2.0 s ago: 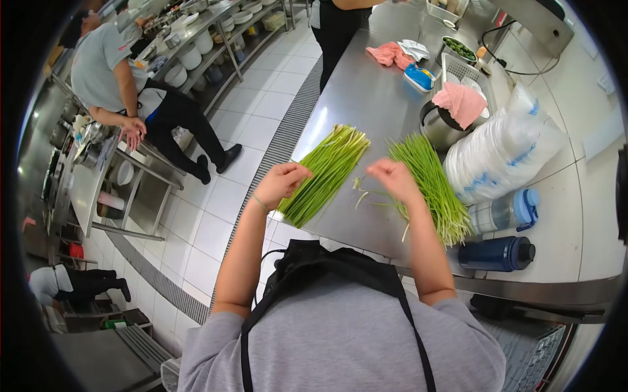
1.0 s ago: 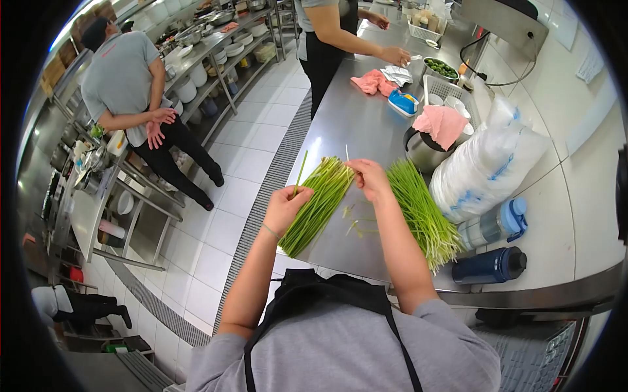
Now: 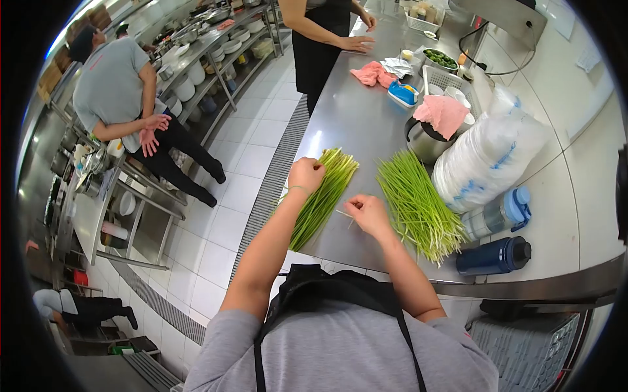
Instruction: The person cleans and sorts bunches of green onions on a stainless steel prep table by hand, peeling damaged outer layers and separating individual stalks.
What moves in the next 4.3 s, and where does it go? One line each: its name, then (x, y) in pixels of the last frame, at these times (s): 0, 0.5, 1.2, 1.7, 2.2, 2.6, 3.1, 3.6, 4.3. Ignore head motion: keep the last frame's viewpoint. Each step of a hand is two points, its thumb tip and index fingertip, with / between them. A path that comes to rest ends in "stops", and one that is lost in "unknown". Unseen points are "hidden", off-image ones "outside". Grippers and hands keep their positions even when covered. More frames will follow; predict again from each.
small bunch of green onions: (307, 180) (318, 178) (302, 187) (246, 171) (272, 175) (275, 176) (265, 204) (306, 188) (318, 178)
left hand: (323, 165)/(318, 164) (336, 174)/(335, 176) (320, 172)/(321, 173) (240, 156)/(244, 153) (277, 161)/(279, 163) (265, 159)/(271, 162) (278, 170)/(282, 176) (337, 173)/(334, 169) (343, 162)/(341, 162)
right hand: (345, 204)/(349, 205) (344, 164)/(343, 166) (328, 182)/(323, 182) (358, 213)/(359, 208) (310, 203)/(313, 199) (348, 176)/(342, 185) (349, 157)/(352, 161) (360, 150)/(359, 151) (356, 159)/(354, 164)

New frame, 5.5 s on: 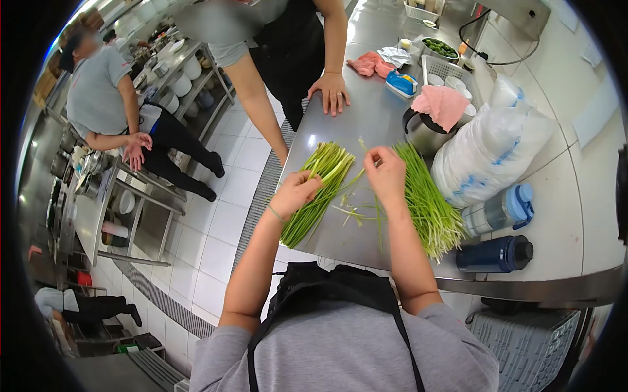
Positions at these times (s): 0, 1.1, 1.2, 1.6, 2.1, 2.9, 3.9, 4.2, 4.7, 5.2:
small bunch of green onions: (305, 190) (296, 195) (299, 193) (314, 181) (315, 171) (314, 175) (308, 189) (302, 189) (294, 185) (305, 176)
left hand: (321, 177)/(322, 185) (313, 183)/(310, 192) (321, 184)/(321, 187) (342, 176)/(339, 173) (343, 156)/(344, 160) (345, 161)/(346, 165) (334, 185)/(328, 181) (322, 184)/(316, 186) (313, 172)/(313, 174) (322, 160)/(320, 160)
right hand: (368, 153)/(371, 152) (363, 176)/(361, 172) (362, 174)/(359, 171) (351, 169)/(347, 164) (359, 145)/(356, 150) (356, 147)/(356, 151) (358, 178)/(357, 173) (357, 176)/(359, 179) (344, 156)/(349, 165) (343, 152)/(347, 160)

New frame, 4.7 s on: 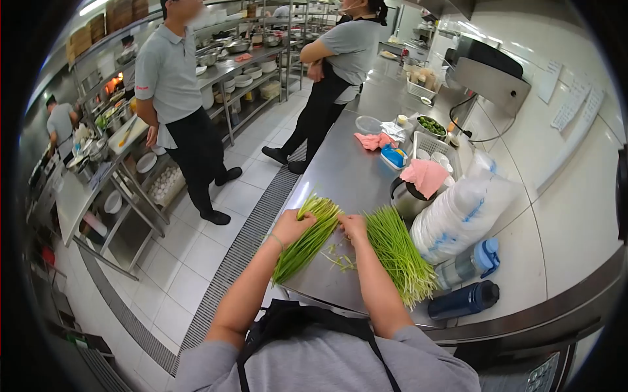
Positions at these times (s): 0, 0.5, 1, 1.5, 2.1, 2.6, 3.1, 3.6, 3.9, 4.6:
small bunch of green onions: (295, 225) (306, 220) (308, 220) (311, 222) (311, 224) (296, 217) (289, 228) (305, 226) (306, 227) (300, 224)
left hand: (314, 217)/(313, 220) (323, 209)/(320, 209) (329, 211)/(328, 214) (334, 214)/(332, 216) (332, 220)/(325, 226) (314, 202)/(313, 211) (311, 212)/(304, 222) (327, 218)/(325, 217) (329, 223)/(326, 222) (319, 221)/(316, 223)
right hand: (337, 211)/(340, 220) (340, 205)/(343, 212) (352, 204)/(351, 204) (341, 212)/(341, 213) (346, 218)/(346, 215) (342, 224)/(346, 227) (337, 209)/(344, 213) (343, 209)/(342, 214) (344, 208)/(342, 211) (359, 205)/(356, 207)

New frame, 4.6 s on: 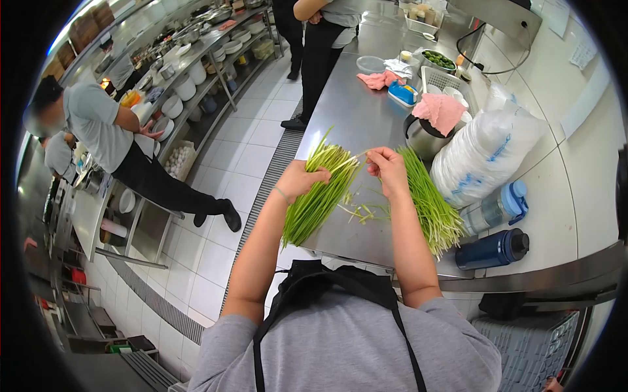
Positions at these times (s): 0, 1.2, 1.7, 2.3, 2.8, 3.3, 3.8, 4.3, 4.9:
small bunch of green onions: (307, 179) (294, 168) (301, 166) (305, 172) (309, 169) (315, 171) (310, 171) (313, 168) (315, 167)
left hand: (328, 173)/(326, 175) (309, 154)/(306, 166) (291, 129)/(303, 137) (295, 133)/(307, 139) (302, 141)/(316, 145) (310, 144)/(321, 146) (311, 141)/(320, 142) (304, 139)/(317, 141) (314, 143)/(325, 143)
right hand: (370, 149)/(368, 152) (363, 193)/(365, 191) (337, 165)/(334, 163) (327, 176)/(331, 171) (338, 167)/(342, 164) (338, 172)/(338, 167) (331, 171)/(329, 163) (331, 176)/(330, 171) (317, 162)/(316, 157)

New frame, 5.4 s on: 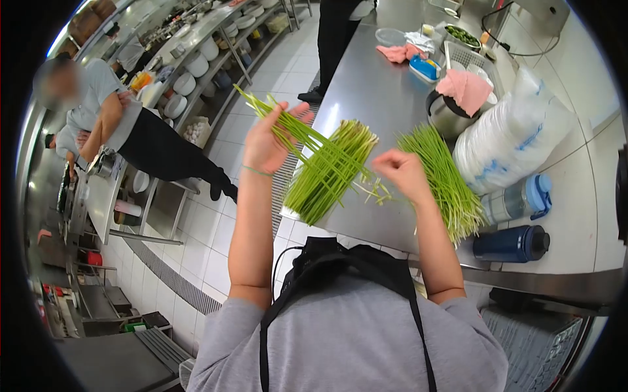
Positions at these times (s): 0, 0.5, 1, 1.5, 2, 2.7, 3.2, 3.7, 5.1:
small bunch of green onions: (306, 140) (318, 140) (336, 144) (337, 146) (438, 151) hidden hidden hidden hidden
small bunch of green onions: hidden hidden hidden hidden hidden hidden hidden (330, 167) (325, 180)
left hand: (276, 103)/(291, 102) (298, 108)/(310, 106) (301, 109)/(324, 104) (338, 128)/(349, 127) (446, 168)/(456, 162) (348, 148)/(348, 140) (349, 163)/(346, 163) (348, 161)/(346, 163) (355, 176)/(353, 181)
right hand: (382, 164)/(380, 155) (370, 155)/(374, 133) (340, 153)/(326, 145) (340, 157)/(327, 156) (353, 204)/(354, 194) (383, 189)/(381, 183) (391, 170)/(393, 171) (377, 146)/(372, 149) (386, 170)/(385, 162)

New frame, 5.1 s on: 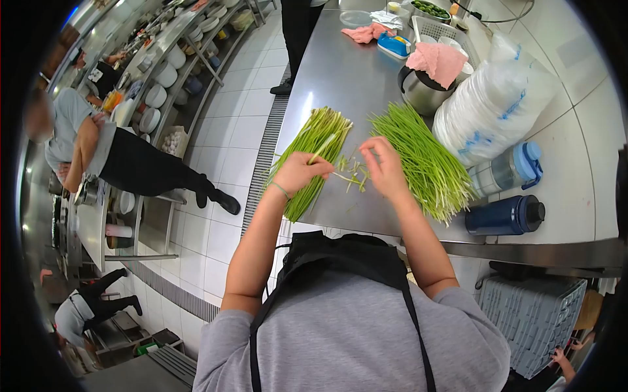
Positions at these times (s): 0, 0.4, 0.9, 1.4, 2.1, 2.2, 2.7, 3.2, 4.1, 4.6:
small bunch of green onions: (299, 174) (306, 158) (296, 159) (289, 162) (283, 155) (282, 156) (259, 177) (241, 190) (269, 175) (278, 179)
left hand: (330, 166)/(329, 172) (328, 145)/(321, 145) (325, 141)/(322, 145) (318, 144)/(316, 150) (319, 126)/(321, 130) (316, 129)/(318, 133) (261, 133)/(267, 135) (236, 161)/(239, 162) (292, 142)/(299, 150) (303, 154)/(304, 158)
right hand: (361, 156)/(360, 148) (361, 172)/(362, 171) (349, 119)/(344, 113) (331, 118)/(327, 120) (327, 120)/(327, 120) (332, 119)/(332, 119) (360, 170)/(362, 168) (349, 123)/(354, 131) (363, 139)/(367, 138) (336, 121)/(338, 125)

